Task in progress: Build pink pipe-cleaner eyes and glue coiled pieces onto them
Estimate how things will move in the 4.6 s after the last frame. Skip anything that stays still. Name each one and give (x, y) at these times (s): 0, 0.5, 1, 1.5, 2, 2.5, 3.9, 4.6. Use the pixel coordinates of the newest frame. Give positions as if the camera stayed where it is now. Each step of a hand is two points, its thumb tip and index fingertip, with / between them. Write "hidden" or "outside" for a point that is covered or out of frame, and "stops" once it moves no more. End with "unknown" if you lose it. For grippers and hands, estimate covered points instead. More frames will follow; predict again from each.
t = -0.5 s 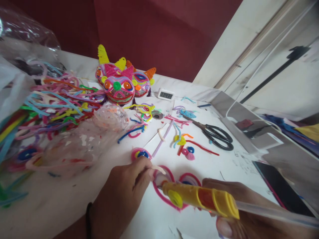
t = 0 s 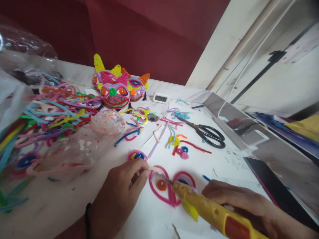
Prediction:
yellow hot glue gun: hidden (234, 227) (231, 220) (231, 230) stops
short pale pink pipe-cleaner piece: (155, 169) (155, 168) (158, 172) (158, 178) (161, 173) (158, 173) (159, 175) (162, 176)
left hand: (148, 170)/(146, 181) (151, 170)/(150, 171) (155, 176)/(151, 178) (155, 180)/(153, 184) (146, 173)/(150, 177) (147, 182)/(154, 182) (149, 183)/(154, 186) (151, 181)/(158, 181)

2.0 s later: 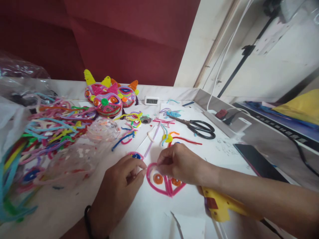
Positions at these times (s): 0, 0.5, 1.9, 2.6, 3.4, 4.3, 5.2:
left hand: (141, 170)/(145, 173) (144, 179)/(150, 178) (146, 179)/(152, 182) (148, 178)/(155, 177) (146, 177)/(156, 178) (148, 179)/(155, 173) (147, 178)/(151, 180)
right hand: (163, 169)/(160, 171) (161, 170)/(158, 172) (165, 175)/(158, 181) (170, 174)/(172, 181) (170, 175)/(165, 183) (168, 176)/(164, 182) (170, 175)/(162, 180)

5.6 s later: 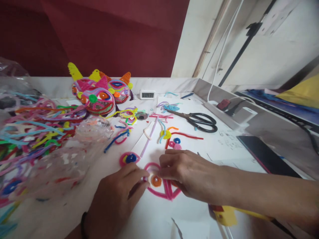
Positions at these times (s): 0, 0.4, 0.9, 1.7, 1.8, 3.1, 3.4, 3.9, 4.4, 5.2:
left hand: (145, 180)/(152, 179) (147, 181)/(153, 179) (147, 179)/(155, 173) (144, 179)/(145, 180) (142, 180)/(144, 182) (146, 176)/(147, 184) (145, 176)/(145, 185) (143, 177)/(144, 181) (144, 178)/(153, 172) (147, 178)/(157, 175)
right hand: (170, 177)/(160, 182) (170, 177)/(163, 182) (169, 175)/(166, 182) (170, 175)/(160, 182) (170, 176)/(161, 182) (169, 175)/(166, 180) (169, 174)/(164, 180) (170, 175)/(161, 179) (172, 174)/(161, 180) (175, 173)/(160, 180)

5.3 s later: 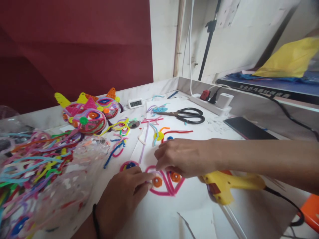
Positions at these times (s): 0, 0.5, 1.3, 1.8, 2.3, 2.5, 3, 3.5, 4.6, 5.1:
yellow hot glue gun: (219, 186) (219, 186) (213, 178) (234, 192) (207, 207) (197, 212) (189, 209) (187, 209) (185, 208) (190, 208)
right hand: (172, 169)/(165, 176) (225, 179)/(206, 164) (225, 185)/(211, 174) (237, 188)/(213, 176) unknown

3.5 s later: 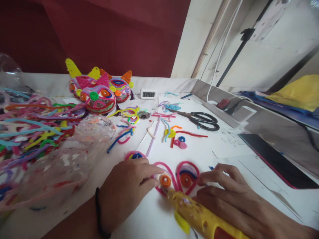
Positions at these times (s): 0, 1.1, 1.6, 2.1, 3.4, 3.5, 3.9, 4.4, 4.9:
yellow hot glue gun: (205, 219) (204, 217) (206, 218) (208, 219) (224, 180) (223, 178) (226, 187) stops
black smartphone with pink edge: (274, 160) (274, 160) (274, 160) (274, 160) (274, 160) (274, 160) (274, 160) (264, 153) (267, 157)
left hand: (156, 178)/(169, 175) (156, 177)/(169, 176) (155, 177)/(167, 178) (155, 178)/(165, 180) (156, 180)/(163, 172) (155, 179)/(161, 172) (155, 178)/(158, 170) (154, 179)/(161, 172) (152, 178)/(162, 172)

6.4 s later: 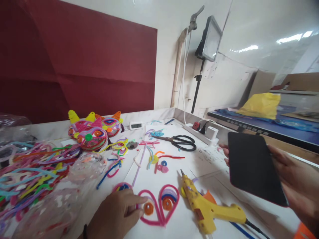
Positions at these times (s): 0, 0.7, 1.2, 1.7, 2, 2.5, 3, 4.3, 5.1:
black smartphone with pink edge: (254, 167) (243, 170) (230, 172) (229, 176) (230, 177) (231, 177) (234, 179) (234, 170) (235, 165)
left hand: (139, 209)/(150, 208) (139, 209)/(147, 205) (138, 209)/(149, 207) (139, 208)/(148, 209) (138, 211)/(147, 202) (137, 210)/(146, 194) (136, 207)/(144, 194) (137, 208)/(142, 189) (138, 207)/(143, 187)
right hand: (262, 141)/(229, 143) (239, 146)/(219, 151) (221, 149)/(203, 157) (217, 150)/(199, 160) (216, 154)/(199, 161) (219, 155)/(201, 165) (222, 154)/(202, 162) (225, 145)/(207, 155) (230, 143)/(212, 155)

